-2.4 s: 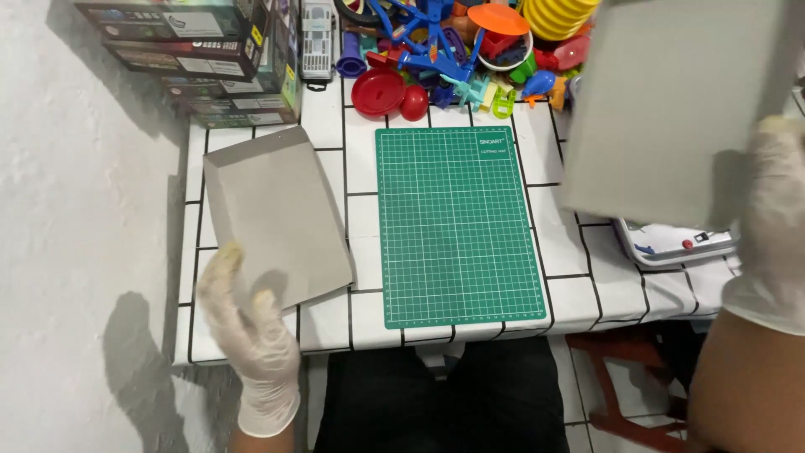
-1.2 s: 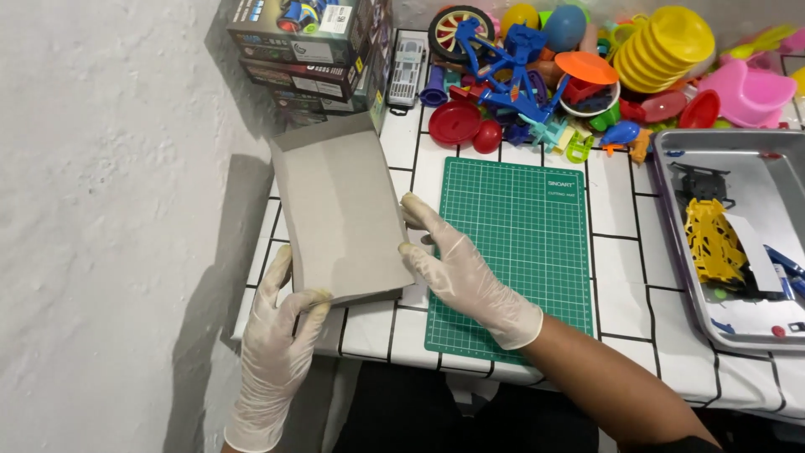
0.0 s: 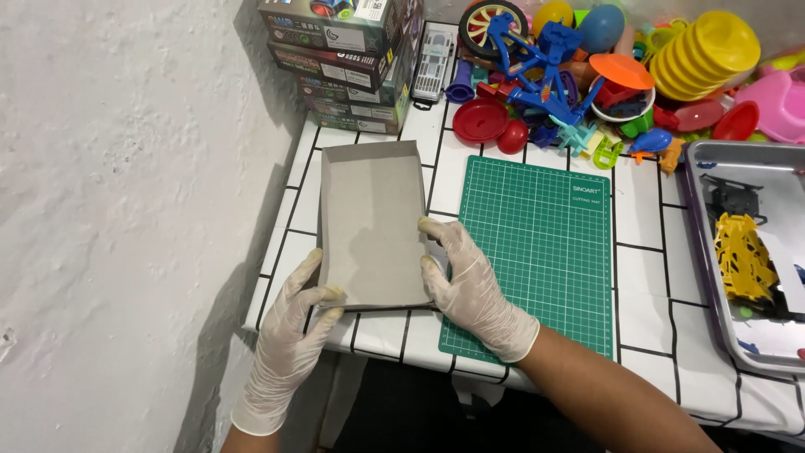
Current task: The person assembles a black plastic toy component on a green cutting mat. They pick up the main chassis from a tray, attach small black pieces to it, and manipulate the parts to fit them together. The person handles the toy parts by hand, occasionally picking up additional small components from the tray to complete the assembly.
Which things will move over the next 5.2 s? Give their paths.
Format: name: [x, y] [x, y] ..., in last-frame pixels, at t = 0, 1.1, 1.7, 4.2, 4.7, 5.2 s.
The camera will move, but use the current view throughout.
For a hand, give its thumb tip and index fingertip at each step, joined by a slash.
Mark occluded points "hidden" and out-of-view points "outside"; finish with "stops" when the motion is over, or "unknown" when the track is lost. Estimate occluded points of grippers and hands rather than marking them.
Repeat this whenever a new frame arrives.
grey cardboard box tray: [372, 226] [393, 133] stops
left hand: [336, 303]/[337, 294] [443, 350]/[444, 307] [505, 367]/[494, 306] unknown
right hand: [429, 259]/[420, 225] [548, 278]/[561, 255] [647, 333]/[659, 312] unknown

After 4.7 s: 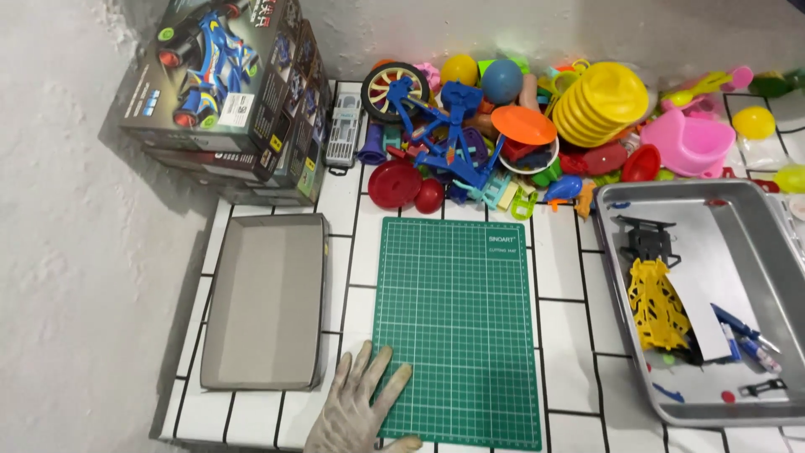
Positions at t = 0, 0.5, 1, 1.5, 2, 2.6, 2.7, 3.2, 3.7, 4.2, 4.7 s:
left hand: [424, 441]/[409, 363] [424, 397]/[405, 329] [424, 394]/[402, 328] [425, 389]/[403, 329] [426, 393]/[402, 327] [422, 336]/[397, 282] [420, 278]/[396, 240] [410, 232]/[390, 197] [411, 232]/[392, 196] [414, 229]/[391, 195] [416, 220]/[399, 186]

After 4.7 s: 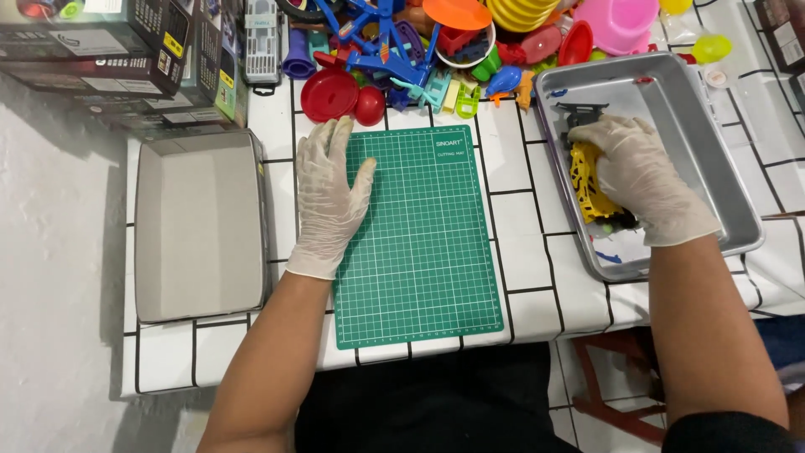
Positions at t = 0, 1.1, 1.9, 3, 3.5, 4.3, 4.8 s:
black toy car chassis: [584, 122] [599, 144] [486, 159] [403, 185] [407, 186] [409, 189] [414, 160]
left hand: [371, 158]/[347, 119] [383, 165]/[375, 138] [399, 186]/[396, 171] [402, 195]/[386, 207] [404, 199]/[385, 209] [404, 197]/[389, 188] [365, 187]/[369, 131]
right hand: [615, 155]/[570, 133] [590, 128]/[641, 54] [525, 179]/[500, 93] [412, 178]/[432, 133] [414, 172]/[418, 167] [426, 169]/[434, 164] [443, 160]/[450, 159]

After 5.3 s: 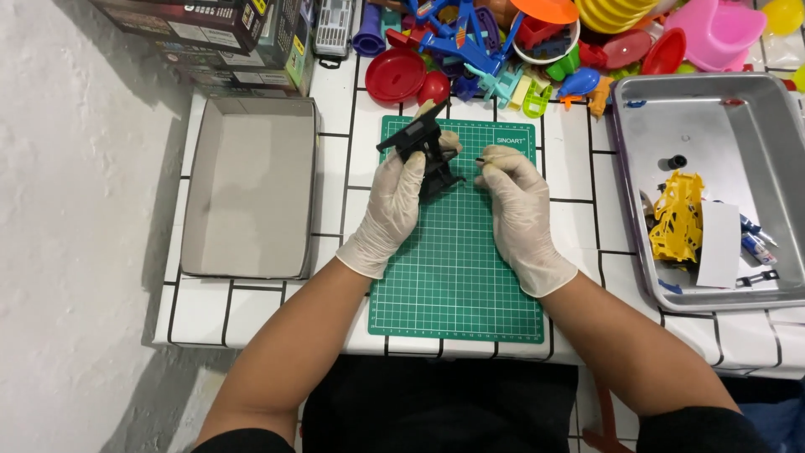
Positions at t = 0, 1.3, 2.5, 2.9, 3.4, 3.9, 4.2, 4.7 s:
black toy car chassis: [425, 154] [447, 173] [435, 165] [421, 156] [446, 169] [466, 158] [468, 158] [421, 128]
left hand: [424, 144]/[451, 131] [430, 157]/[454, 149] [428, 147]/[450, 138] [406, 130]/[427, 128] [440, 152]/[454, 129] [463, 169]/[462, 138] [468, 167]/[466, 136] [424, 133]/[427, 117]
right hand: [483, 168]/[493, 174] [444, 196]/[441, 184] [453, 191]/[461, 185] [476, 174]/[478, 168] [458, 190]/[466, 158] [479, 177]/[489, 150] [477, 176]/[484, 157] [487, 178]/[481, 159]

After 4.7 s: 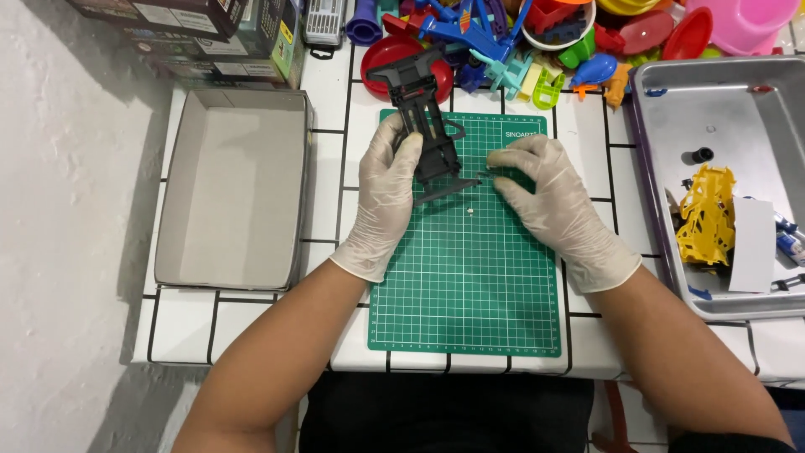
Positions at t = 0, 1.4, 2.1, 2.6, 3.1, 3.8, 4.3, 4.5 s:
black toy car chassis: [424, 126] [450, 153] [404, 129] [402, 131] [454, 157] [464, 169] [463, 167] [462, 162]
small metal contact piece: hidden hidden [470, 175] [472, 173] [499, 140] [493, 168] [503, 173] [497, 176]
left hand: [427, 131]/[430, 113] [454, 153]/[456, 130] [395, 134]/[402, 120] [392, 133]/[399, 121] [455, 153]/[464, 134] [457, 159]/[466, 143] [457, 157]/[467, 139] [444, 150]/[469, 127]
right hand: [497, 180]/[490, 159] [499, 169]/[496, 153] [477, 173]/[469, 159] [476, 174]/[480, 171] [500, 143]/[503, 147] [493, 174]/[490, 158] [506, 177]/[508, 168] [507, 185]/[511, 172]

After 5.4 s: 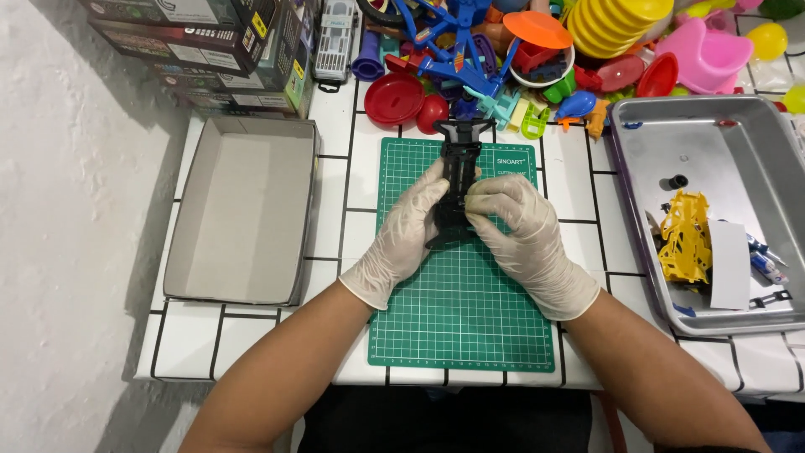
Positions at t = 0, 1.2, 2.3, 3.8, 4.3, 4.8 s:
black toy car chassis: [458, 182] [453, 185] [444, 183] [414, 163] [417, 164] [456, 192]
small metal contact piece: [464, 208] hidden hidden [419, 190] [421, 192] hidden
left hand: [445, 186]/[458, 151] [437, 186]/[448, 156] [426, 178]/[439, 155] [397, 161]/[410, 140] [399, 162]/[413, 138] [437, 187]/[452, 164]
right hand: [465, 208]/[464, 203] [460, 217]/[454, 202] [445, 229]/[441, 211] [463, 233]/[458, 229] [468, 227]/[467, 225] [467, 225]/[466, 214]

